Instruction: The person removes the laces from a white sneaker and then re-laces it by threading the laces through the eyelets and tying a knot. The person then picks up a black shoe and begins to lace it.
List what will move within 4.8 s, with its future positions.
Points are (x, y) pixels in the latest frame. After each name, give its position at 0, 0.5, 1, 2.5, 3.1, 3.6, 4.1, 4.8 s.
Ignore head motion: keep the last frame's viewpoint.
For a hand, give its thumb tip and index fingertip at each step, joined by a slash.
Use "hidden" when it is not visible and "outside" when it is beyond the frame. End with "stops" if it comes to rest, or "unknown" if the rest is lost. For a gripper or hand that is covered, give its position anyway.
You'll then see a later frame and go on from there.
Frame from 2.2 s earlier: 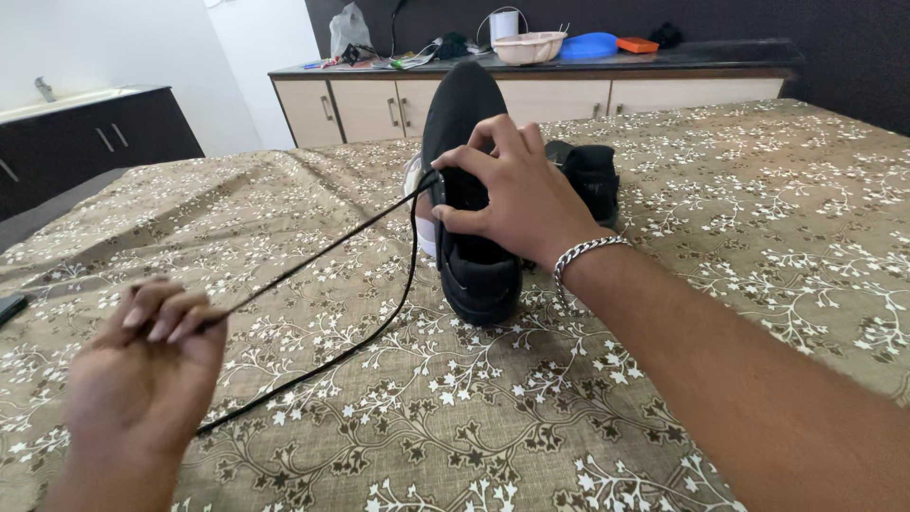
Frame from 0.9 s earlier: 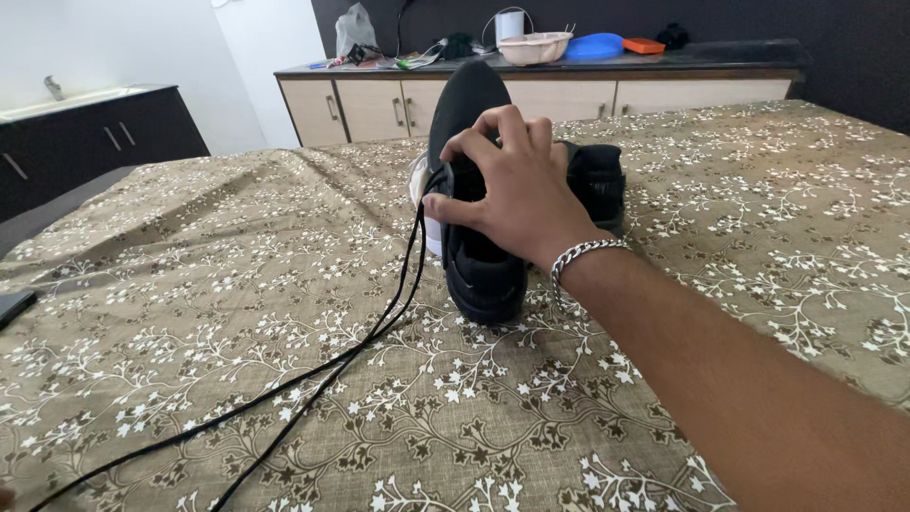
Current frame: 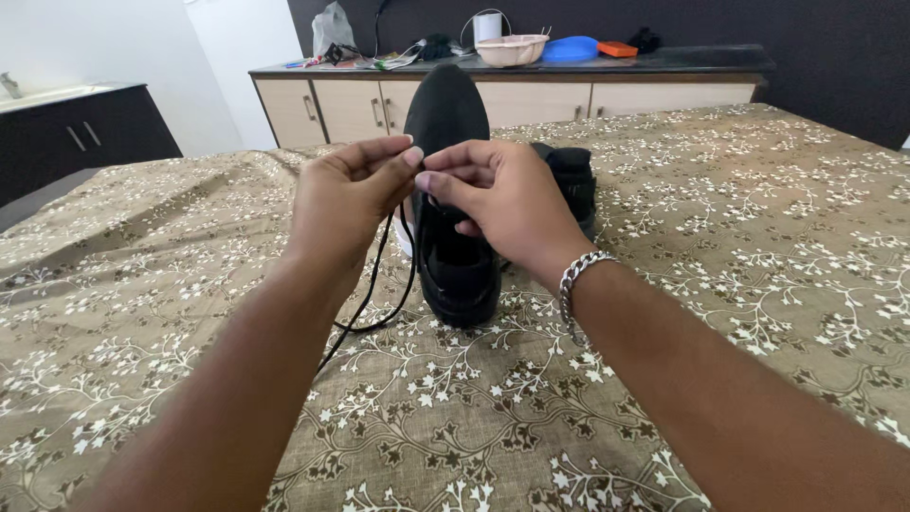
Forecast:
black shoelace: (402, 228) (410, 282) (403, 271) (478, 176) (493, 169) (486, 182) (517, 170) (499, 185)
left hand: (409, 156)/(411, 147) (458, 204)/(459, 158) (452, 181)/(454, 173) (462, 190)/(462, 181) (439, 212)/(393, 177) (436, 212)/(393, 190) (433, 216)/(387, 190) (440, 217)/(407, 181)
right hand: (426, 179)/(425, 177) (467, 174)/(497, 161) (463, 195)/(484, 180) (492, 164)/(483, 182) (639, 174)/(616, 178) (492, 194)/(498, 188) (658, 169)/(642, 181) (503, 195)/(512, 170)

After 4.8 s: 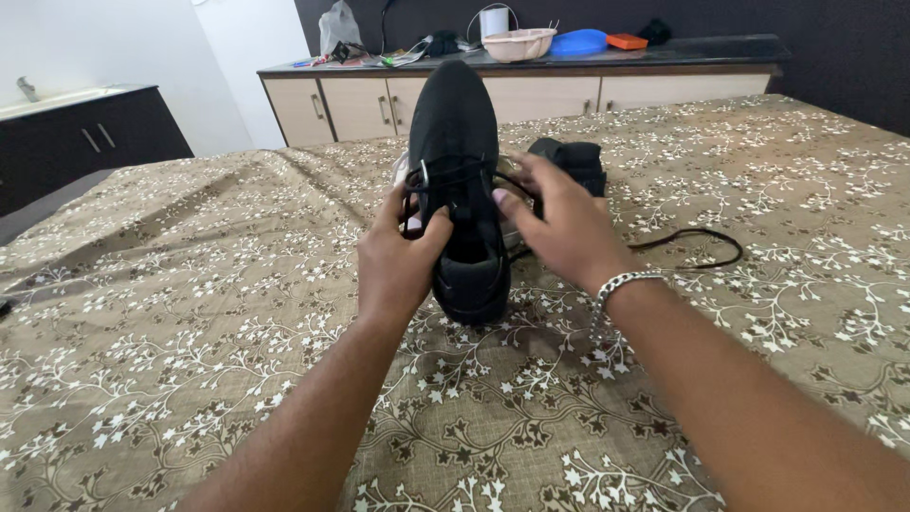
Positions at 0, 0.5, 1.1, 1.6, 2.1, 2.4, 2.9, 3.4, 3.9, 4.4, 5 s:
black shoelace: (505, 181) (520, 165) (534, 194) (529, 213) (517, 249) (510, 183) (386, 234) (388, 234) (425, 198) (461, 178) (462, 205)
left hand: (445, 214)/(412, 178) (440, 218)/(406, 182) (596, 242)/(560, 198) (430, 236)/(452, 254) (451, 199)/(426, 185) (428, 273)/(393, 256) (392, 143)/(398, 116) (328, 88)/(382, 107) (327, 215)/(347, 211) (351, 202)/(330, 164) (472, 204)/(478, 179)
right hand: (508, 191)/(518, 166) (579, 154)/(568, 177) (477, 73)/(437, 64) (665, 110)/(641, 140) (469, 206)/(457, 210) (573, 137)/(570, 160) (424, 212)/(411, 188) (374, 221)/(418, 180) (508, 138)/(488, 155) (526, 158)/(515, 169) (488, 185)/(491, 197)

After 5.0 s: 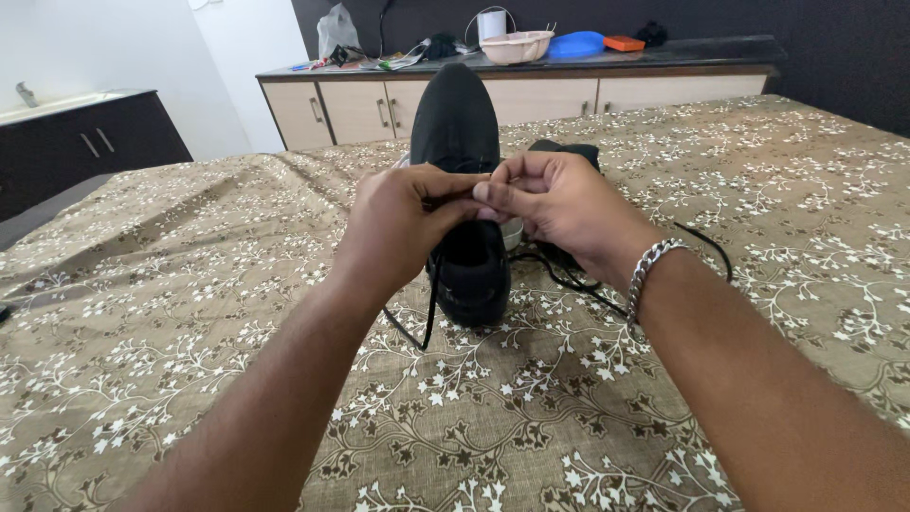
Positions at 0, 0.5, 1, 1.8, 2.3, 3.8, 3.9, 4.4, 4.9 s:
black shoelace: (462, 206) (477, 184) (478, 186) (483, 186) (481, 185) (551, 205) (586, 191) (529, 235) (525, 179)
left hand: (472, 205)/(477, 180) (469, 194)/(465, 189) (469, 194)/(466, 191) (474, 190)/(468, 185) (473, 195)/(469, 191) (465, 234)/(408, 162) (459, 237)/(402, 168) (463, 232)/(418, 180) (581, 271)/(564, 215)
right hand: (487, 186)/(490, 198) (490, 194)/(498, 187) (488, 193)/(495, 180) (490, 195)/(497, 181) (494, 190)/(498, 187) (632, 162)/(615, 186) (741, 169)/(734, 192) (540, 229)/(547, 201) (477, 102)/(448, 105)

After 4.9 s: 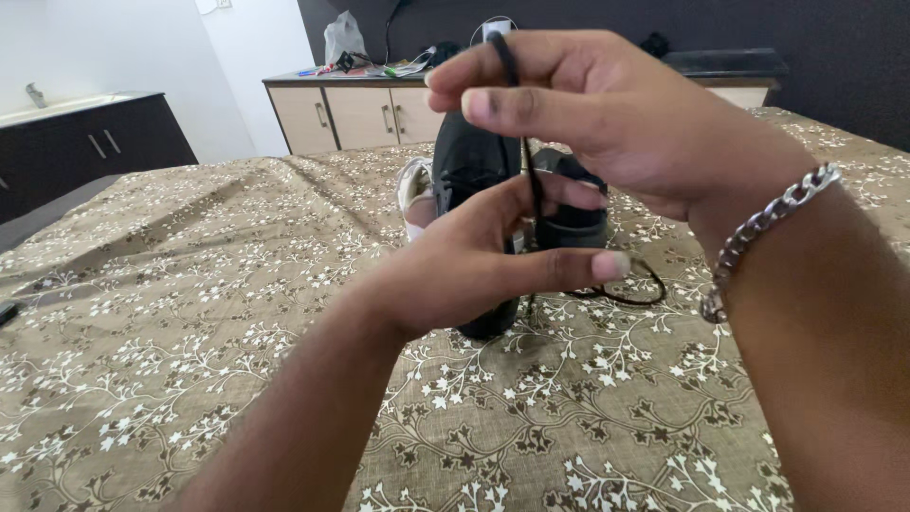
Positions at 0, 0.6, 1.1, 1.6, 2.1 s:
black shoe: (476, 178) (476, 178) (480, 206) stops
black shoelace: (535, 185) (525, 253) (530, 270) (475, 223) (431, 196)
left hand: (590, 274)/(572, 221) (424, 215)/(439, 227) (466, 210)/(432, 169) (433, 208)/(393, 178) (400, 190)/(368, 174)
right hand: (490, 111)/(460, 114) (607, 126)/(644, 88) (477, 189)/(472, 185) (443, 210)/(454, 199) (424, 223)/(440, 193)

